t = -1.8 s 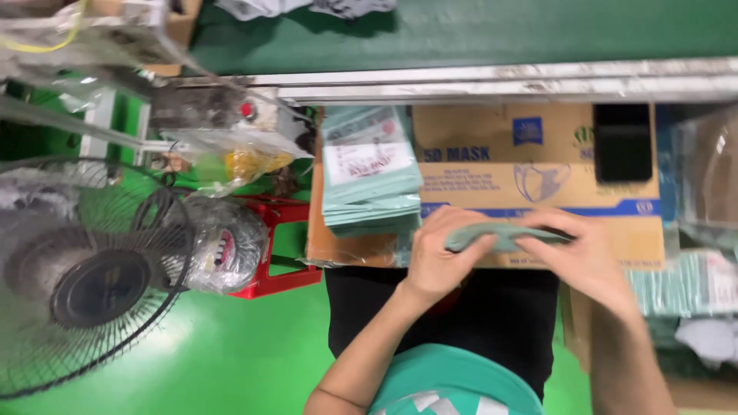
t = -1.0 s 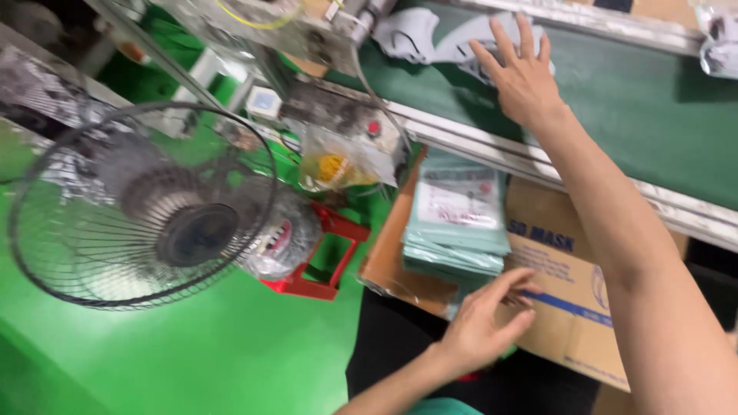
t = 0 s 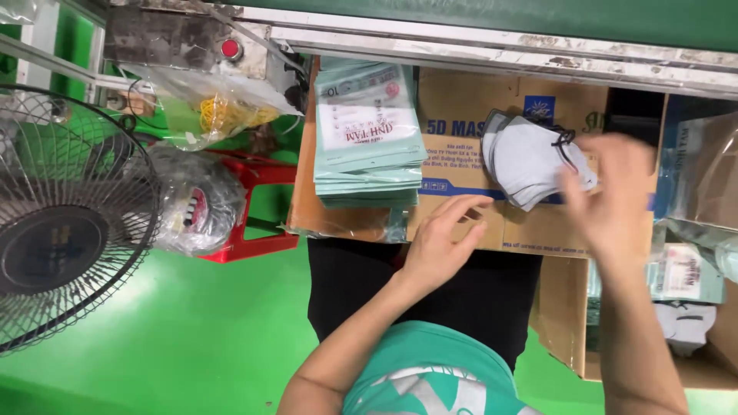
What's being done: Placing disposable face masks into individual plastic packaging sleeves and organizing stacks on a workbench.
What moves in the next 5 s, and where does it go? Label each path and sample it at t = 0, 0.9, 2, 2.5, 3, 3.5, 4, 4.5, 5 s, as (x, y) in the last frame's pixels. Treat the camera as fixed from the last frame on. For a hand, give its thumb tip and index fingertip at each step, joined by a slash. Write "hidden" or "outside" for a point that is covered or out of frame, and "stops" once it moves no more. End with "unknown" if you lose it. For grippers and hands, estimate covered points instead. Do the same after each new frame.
single grey mask: hidden (540, 201) (605, 169) (576, 180) (517, 194) (470, 209) (503, 200) (522, 202) (484, 219)
left hand: (483, 227)/(489, 202) (524, 216)/(523, 173) (485, 204)/(491, 194) (402, 202)/(403, 209) (457, 223)/(464, 229) (475, 240)/(476, 236) (397, 187)/(408, 186) (526, 293)/(464, 179) (461, 209)/(468, 188)
right hand: (553, 172)/(575, 144) (565, 193)/(562, 173) (676, 166)/(668, 161) (632, 164)/(627, 174) (541, 199)/(546, 193) (501, 237)/(501, 234) (607, 196)/(581, 174) (585, 225)/(565, 218) (547, 232)/(542, 235)

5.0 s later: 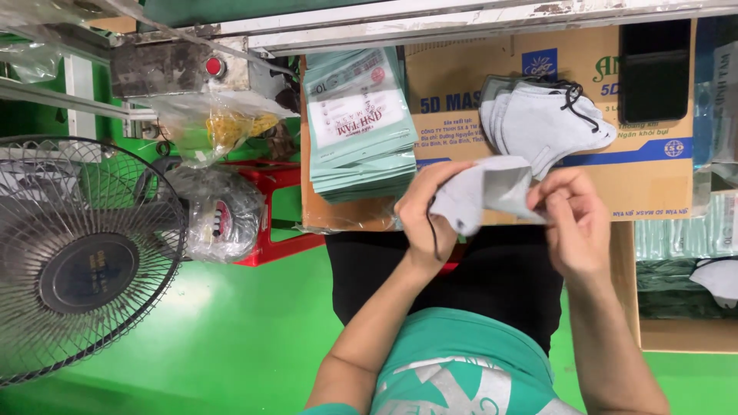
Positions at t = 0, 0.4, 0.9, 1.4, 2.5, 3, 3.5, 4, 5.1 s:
stack of grey masks: (542, 122) (542, 122) (542, 122) (542, 122) (542, 122) (542, 122) (537, 119) (574, 125) (549, 117)
single grey mask: (487, 193) (489, 210) (477, 209) (475, 213) (512, 220) (513, 226) (583, 135) hidden hidden
left hand: (458, 185)/(463, 162) (484, 200)/(478, 180) (464, 189)/(468, 165) (478, 188)/(477, 169) (475, 196)/(484, 177) (492, 189)/(496, 181) (511, 117)/(520, 91) (526, 153)/(521, 121) (371, 146)/(368, 135)
right hand: (560, 198)/(554, 201) (506, 200)/(501, 181) (488, 206)/(498, 199) (492, 204)/(484, 202) (524, 203)/(537, 171) (545, 220)/(545, 191) (593, 150)/(595, 143) (563, 152)/(628, 116) (574, 116)/(566, 120)

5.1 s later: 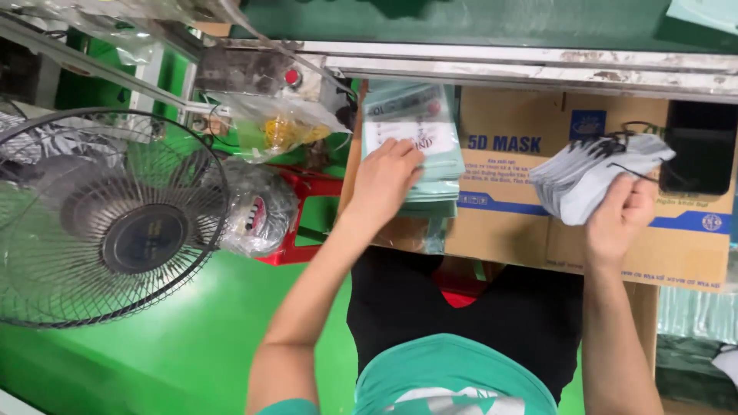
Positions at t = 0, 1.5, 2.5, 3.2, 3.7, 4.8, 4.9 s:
stack of grey masks: (594, 175) (534, 192) (570, 301) (550, 291) (574, 279) hidden hidden
teal plastic mask sleeve: (411, 133) (498, 154) (574, 280) (559, 273) (586, 260) outside hidden
stack of grey masks: hidden hidden (432, 4) (432, 4) (432, 4) (584, 167) (582, 201)
left hand: (423, 172)/(423, 161) (513, 216)/(493, 189) (520, 251)/(523, 239) (538, 257)/(540, 249) (540, 218)/(542, 196) (546, 189)/(551, 149) (551, 218)/(555, 154)
right hand: (620, 178)/(611, 181) (557, 228)/(550, 211) (654, 249)/(665, 241) (587, 250)/(588, 246) (623, 265)/(626, 255) (602, 204)/(684, 132) (576, 225)/(655, 151)

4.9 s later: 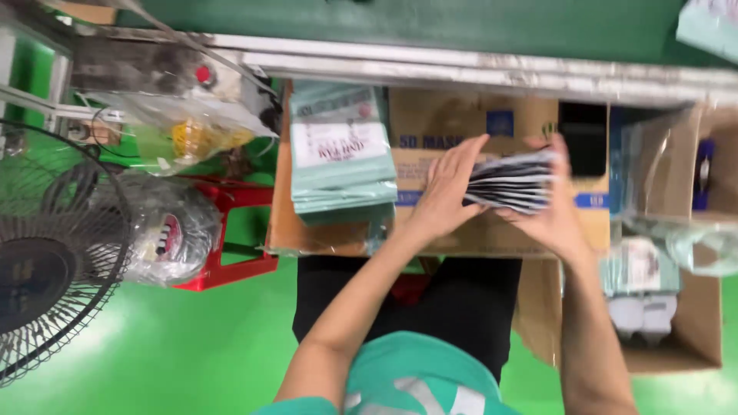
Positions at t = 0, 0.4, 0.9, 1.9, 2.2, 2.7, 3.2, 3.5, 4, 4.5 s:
stack of grey masks: (510, 182) (498, 198) (489, 181) (460, 157) (472, 166) (492, 140) (522, 217) (526, 240) (522, 248) (509, 226)
teal plastic mask sleeve: (340, 136) (340, 136) (340, 136) (437, 102) (472, 123) (482, 130) (513, 208) (528, 221) (521, 227) (508, 206)
left hand: (478, 200)/(479, 140) (490, 222)/(468, 142) (430, 202)/(434, 167) (444, 187)/(446, 179) (456, 185)/(439, 159) (482, 214)/(477, 200) (499, 211)/(501, 191) (474, 203)/(475, 192) (488, 212)/(484, 209) (464, 185)/(463, 171)
right hand: (499, 204)/(558, 133) (470, 218)/(528, 151) (505, 190)/(515, 169) (466, 170)/(479, 160) (497, 173)/(513, 154) (496, 188)/(493, 185) (537, 210)/(553, 193) (568, 195)/(574, 184) (540, 209)/(547, 210) (530, 218)/(534, 205)

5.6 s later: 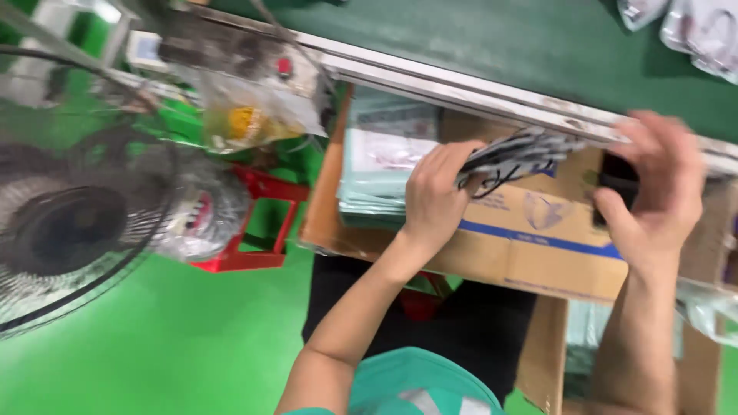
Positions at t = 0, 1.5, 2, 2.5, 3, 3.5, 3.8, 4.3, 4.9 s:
stack of grey masks: (519, 158) (502, 180) (488, 211) (533, 204) (540, 183) (622, 252) (586, 291) (571, 295) (553, 276)
teal plastic mask sleeve: (390, 138) (400, 141) (465, 160) (492, 152) (524, 175) (585, 243) (577, 270) (558, 274) (536, 255)
left hand: (483, 181)/(479, 146) (405, 174)/(407, 169) (461, 187)/(462, 182) (503, 222)/(490, 194) (519, 264)/(516, 265) (553, 244)/(560, 228) (539, 244)/(539, 239) (554, 264)/(552, 258) (542, 236)/(540, 228)
right hand: (554, 195)/(589, 150) (515, 187)/(516, 180) (484, 206)/(495, 198) (530, 213)/(550, 197) (535, 229)/(531, 218) (601, 254)/(618, 240) (630, 257)/(635, 251) (575, 265)/(580, 260) (556, 278)/(553, 261)

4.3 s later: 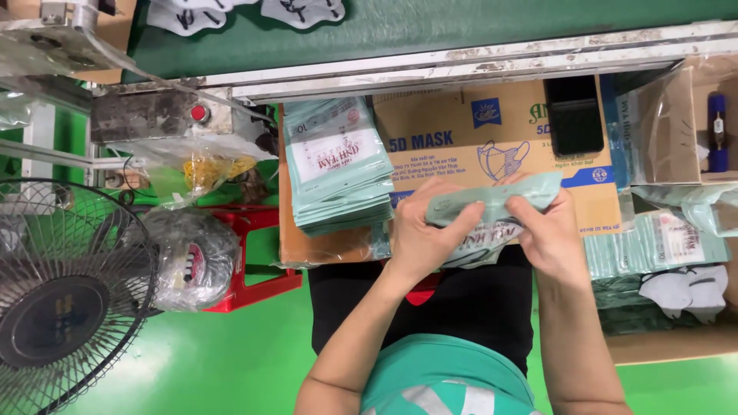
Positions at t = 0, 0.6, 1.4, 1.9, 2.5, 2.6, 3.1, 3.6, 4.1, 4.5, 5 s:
stack of grey masks: (487, 234) (488, 218) outside outside outside outside hidden hidden hidden hidden hidden
teal plastic mask sleeve: (494, 214) (483, 201) outside outside outside outside outside outside hidden hidden hidden
stack of grey masks: (302, 12) (302, 12) outside (325, 148) (314, 200) (394, 184) (489, 173) (475, 175) (468, 160) (375, 180) (424, 169)
teal plastic mask sleeve: (337, 148) (337, 148) (337, 148) (337, 148) (337, 148) (337, 148) (337, 148) (337, 148) (336, 147) (335, 139) (404, 134)
left hand: (476, 208)/(472, 202) (465, 183)/(463, 176) (363, 192)/(351, 166) (360, 168)/(338, 146) (360, 201)/(335, 177) (411, 196)/(396, 172) (483, 212)/(451, 138) (468, 197)/(455, 139) (357, 176)/(354, 170) (349, 177)/(352, 167) (419, 188)/(413, 183)
right hand: (517, 199)/(520, 193) (520, 215)/(515, 199) (325, 13)/outside (395, 52)/(365, 19) (468, 117)/(409, 122) (589, 143)/(496, 105) (480, 203)/(542, 128) (478, 199)/(511, 136) (499, 154)/(496, 145) (403, 160)/(407, 142) (439, 170)/(449, 154)

